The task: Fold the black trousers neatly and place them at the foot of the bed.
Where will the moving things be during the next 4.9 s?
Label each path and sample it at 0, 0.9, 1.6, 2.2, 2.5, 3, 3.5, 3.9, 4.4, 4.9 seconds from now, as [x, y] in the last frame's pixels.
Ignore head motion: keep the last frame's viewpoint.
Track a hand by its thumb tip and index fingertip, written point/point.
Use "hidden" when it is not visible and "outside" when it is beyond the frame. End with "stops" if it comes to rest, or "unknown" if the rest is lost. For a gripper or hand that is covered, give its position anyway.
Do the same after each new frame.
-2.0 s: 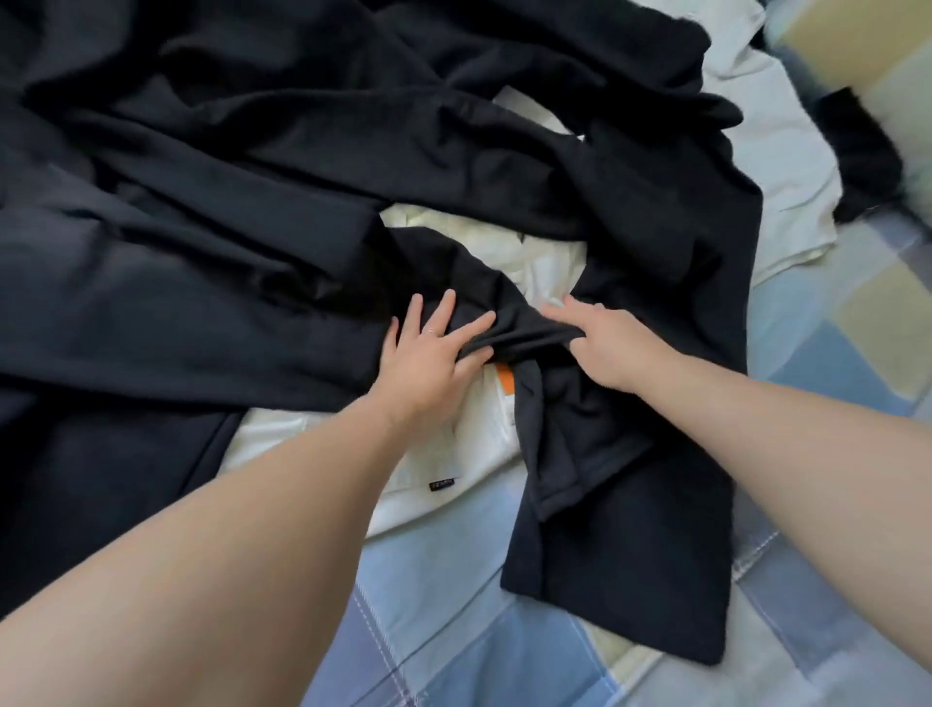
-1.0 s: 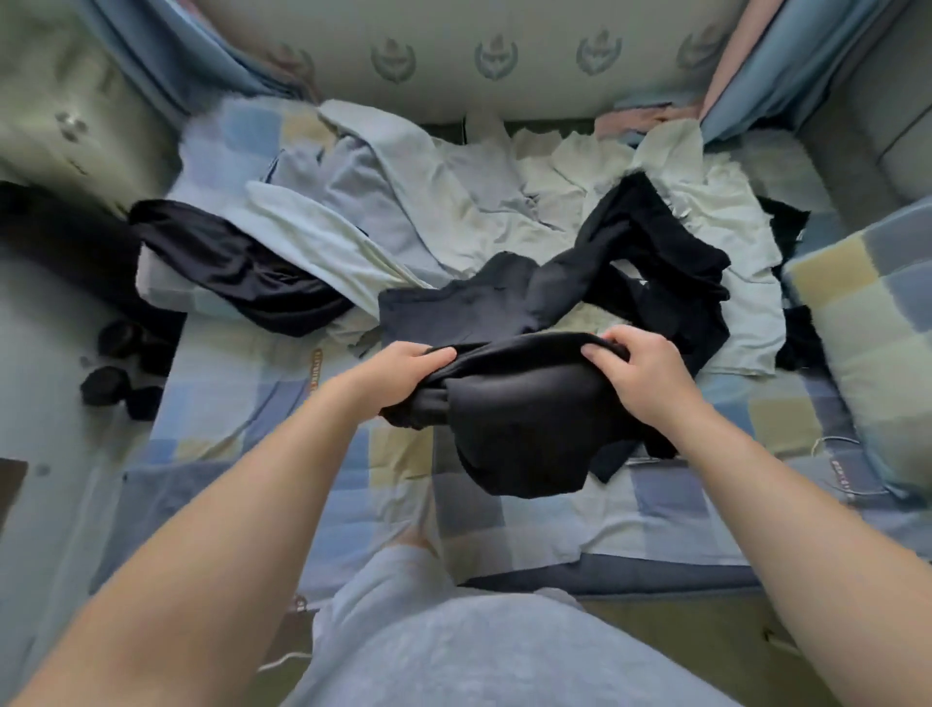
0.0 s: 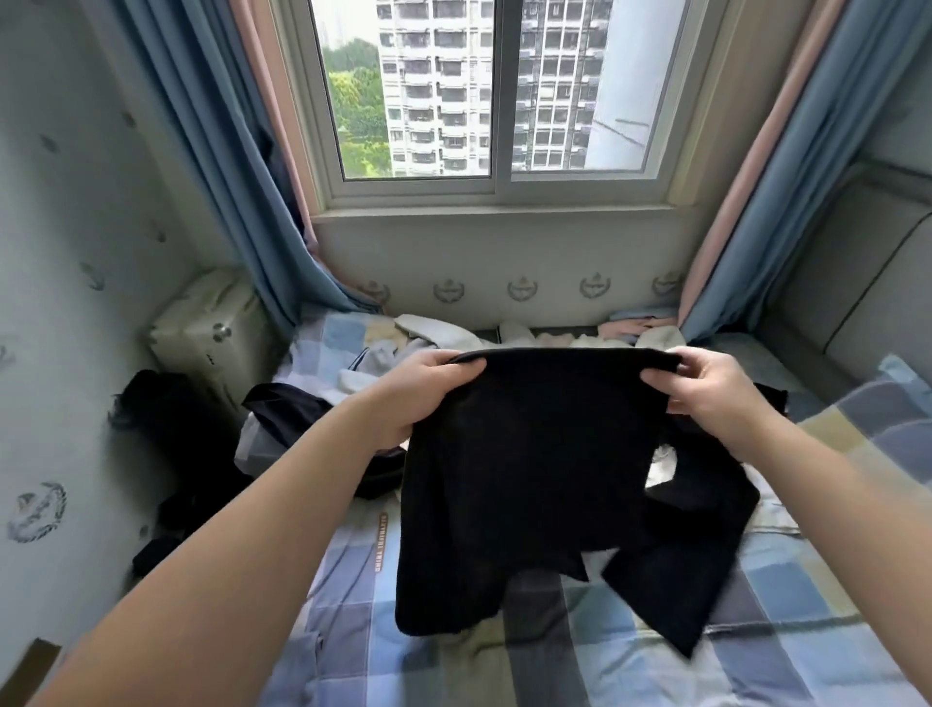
black trousers: [524, 466] [652, 432] [739, 479] [717, 478] [727, 507] [744, 534] [720, 453] [892, 476] [822, 488] [772, 478]
left hand: [483, 361]/[497, 369] [582, 246]/[584, 241] [697, 348]/[707, 355] [693, 344]/[696, 355] [730, 340]/[740, 349] [693, 347]/[688, 363] [638, 307]/[636, 321] [792, 455]/[759, 405] [787, 357]/[799, 367] [729, 410]/[673, 346]
right hand: [642, 375]/[639, 371] [695, 359]/[671, 362] [779, 409]/[761, 383] [765, 411]/[770, 371] [727, 410]/[722, 407] [731, 429]/[737, 428] [804, 486]/[806, 487] [826, 394]/[818, 395] [846, 455]/[845, 456] [807, 415]/[802, 412]

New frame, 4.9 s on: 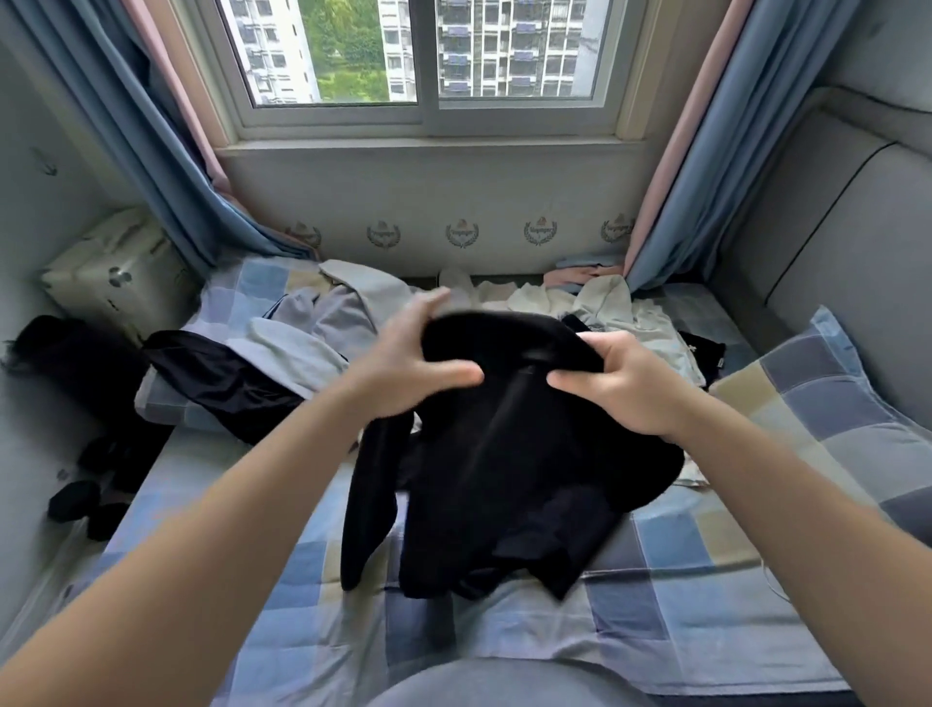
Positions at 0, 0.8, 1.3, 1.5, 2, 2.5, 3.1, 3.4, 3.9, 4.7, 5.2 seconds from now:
black trousers: [510, 445] [461, 453] [517, 482] [518, 443] [437, 446] [495, 462] [562, 474] [493, 482] [467, 521] [465, 514] [470, 428]
left hand: [479, 370]/[451, 296] [396, 286]/[405, 303] [544, 434]/[528, 395] [468, 366]/[480, 372] [415, 333]/[433, 335] [403, 356]/[415, 370] [445, 383]/[465, 385] [346, 377]/[367, 379] [286, 469]/[297, 458] [303, 457]/[316, 449] [281, 301]/[281, 313]
right hand: [549, 377]/[537, 374] [509, 444]/[502, 433] [537, 325]/[531, 320] [574, 310]/[561, 308] [530, 414]/[545, 313] [538, 357]/[538, 358] [517, 342]/[534, 352] [616, 353]/[593, 359] [637, 398]/[622, 382] [618, 411]/[607, 402] [623, 274]/[626, 284]

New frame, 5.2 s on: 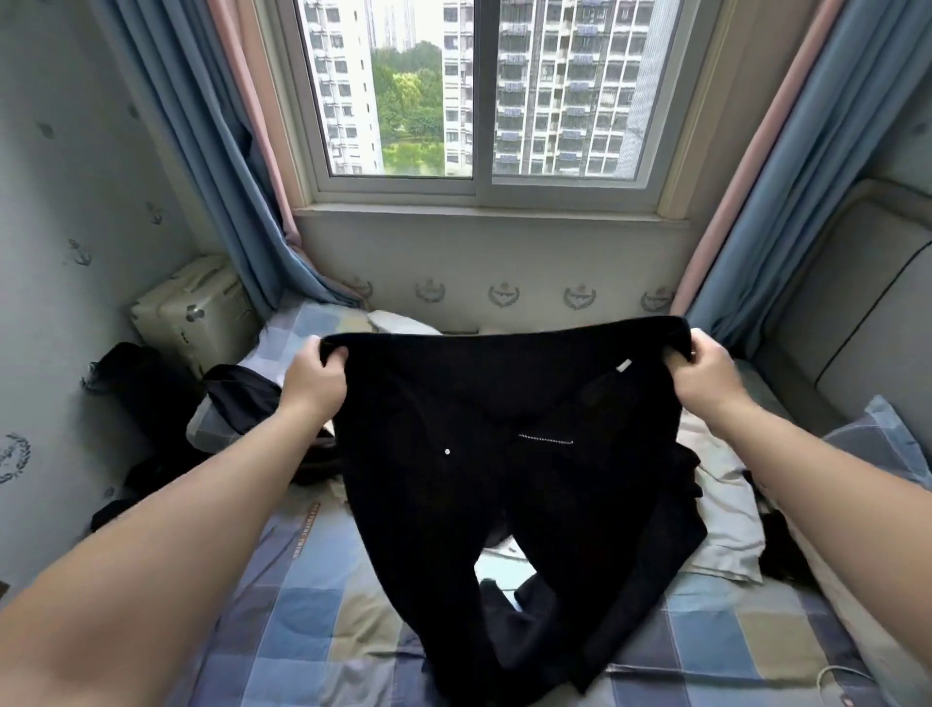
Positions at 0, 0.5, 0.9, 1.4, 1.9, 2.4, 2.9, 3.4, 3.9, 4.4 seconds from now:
black trousers: [502, 481] [476, 225] [470, 225] [489, 212] [568, 249] [493, 243] [390, 224] [404, 283] [529, 435] [510, 422]
left hand: [341, 346]/[340, 356] outside outside outside outside outside unknown
right hand: [661, 345]/[664, 355] outside outside outside outside outside outside unknown

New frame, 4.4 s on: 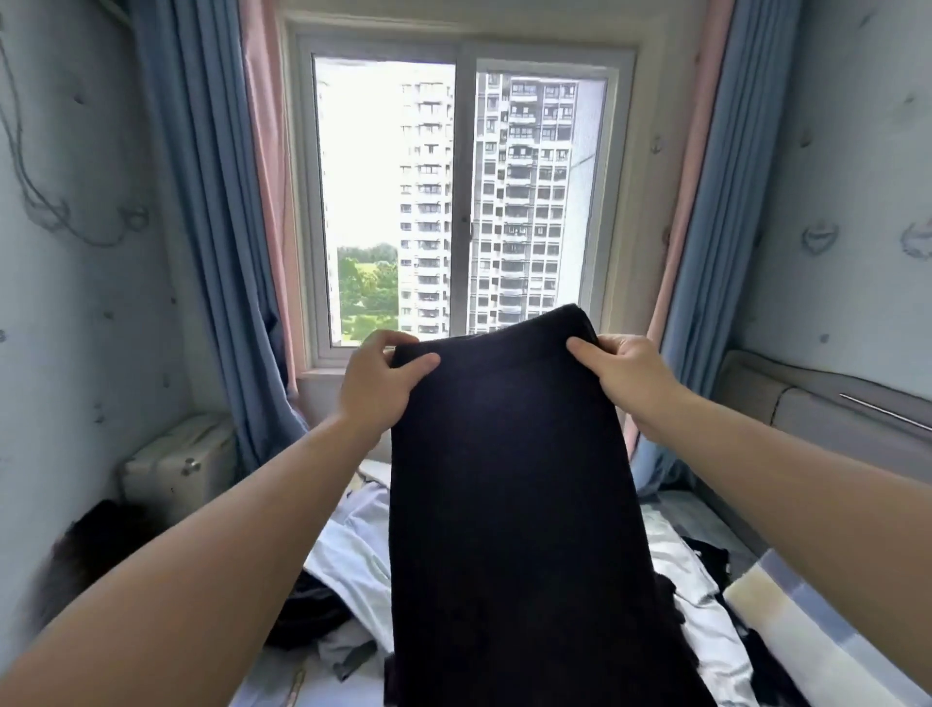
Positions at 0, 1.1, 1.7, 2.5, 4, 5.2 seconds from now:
black trousers: [524, 532] outside outside outside outside outside
left hand: [440, 353]/[422, 342] [440, 607]/[430, 586] outside outside unknown
right hand: [568, 339]/[561, 349] [463, 594]/[471, 570] outside outside unknown

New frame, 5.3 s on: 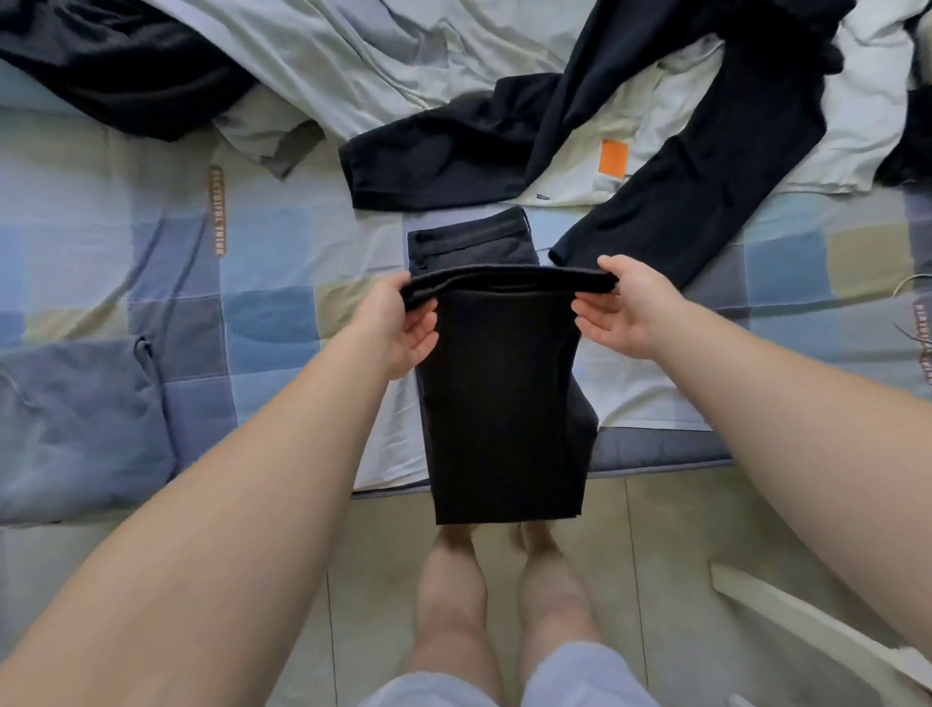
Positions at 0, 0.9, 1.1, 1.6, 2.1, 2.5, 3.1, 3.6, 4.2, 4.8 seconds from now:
black trousers: [502, 386] [491, 352] [491, 354] [503, 401] [512, 404] [503, 367] [498, 323] [492, 328] [489, 331] [440, 366]
left hand: [415, 280]/[431, 294] [461, 419]/[425, 407] [474, 456]/[454, 443] [481, 527]/[467, 527] [477, 509]/[462, 511] [442, 440]/[442, 440] [447, 278]/[424, 279] [470, 307]/[417, 267] [446, 297]/[427, 308] [313, 326]/[339, 361]
right hand: [594, 262]/[586, 278] [538, 408]/[562, 388] [542, 436]/[566, 420] [577, 502]/[578, 490] [586, 488]/[591, 482] [582, 419]/[594, 401] [554, 259]/[554, 263] [515, 324]/[525, 280] [534, 311]/[534, 307] [479, 324]/[479, 317]

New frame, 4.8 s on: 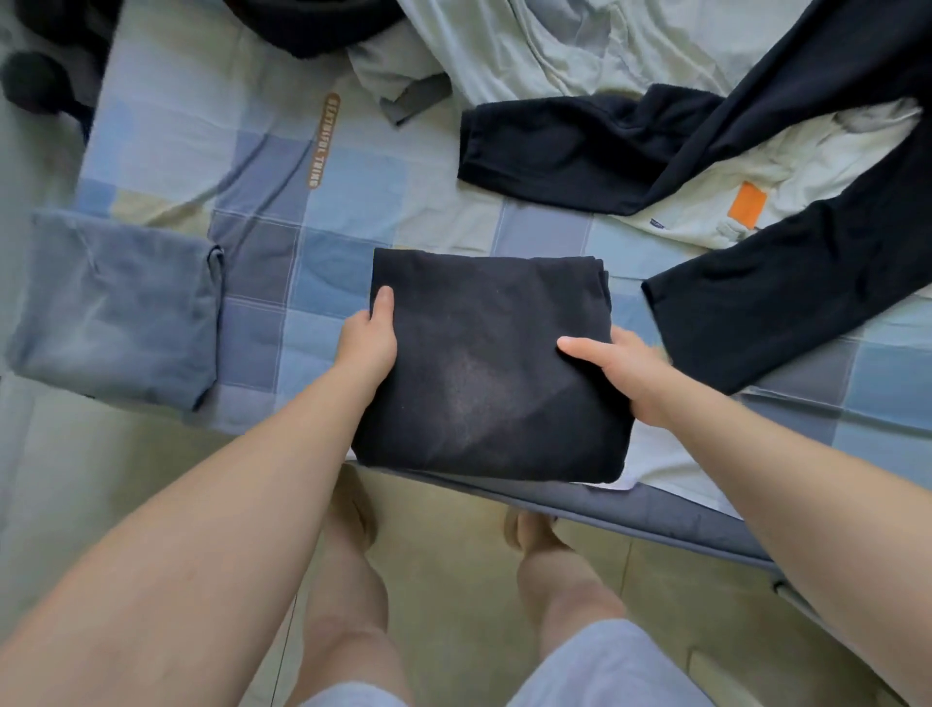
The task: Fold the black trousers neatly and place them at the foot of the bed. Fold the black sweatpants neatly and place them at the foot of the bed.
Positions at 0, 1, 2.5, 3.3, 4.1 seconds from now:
black trousers: [492, 364] [109, 305] [106, 278] stops
black sweatpants: [801, 219] [801, 219] [801, 219] [801, 219] [822, 251]
left hand: [381, 285]/[394, 329] [6, 267]/[3, 257] [45, 201]/[77, 157] [916, 290]/[859, 237] [677, 281]/[667, 273]
right hand: [557, 339]/[558, 330] [140, 301]/[172, 298] [163, 249]/[204, 156] outside [732, 353]/[719, 368]

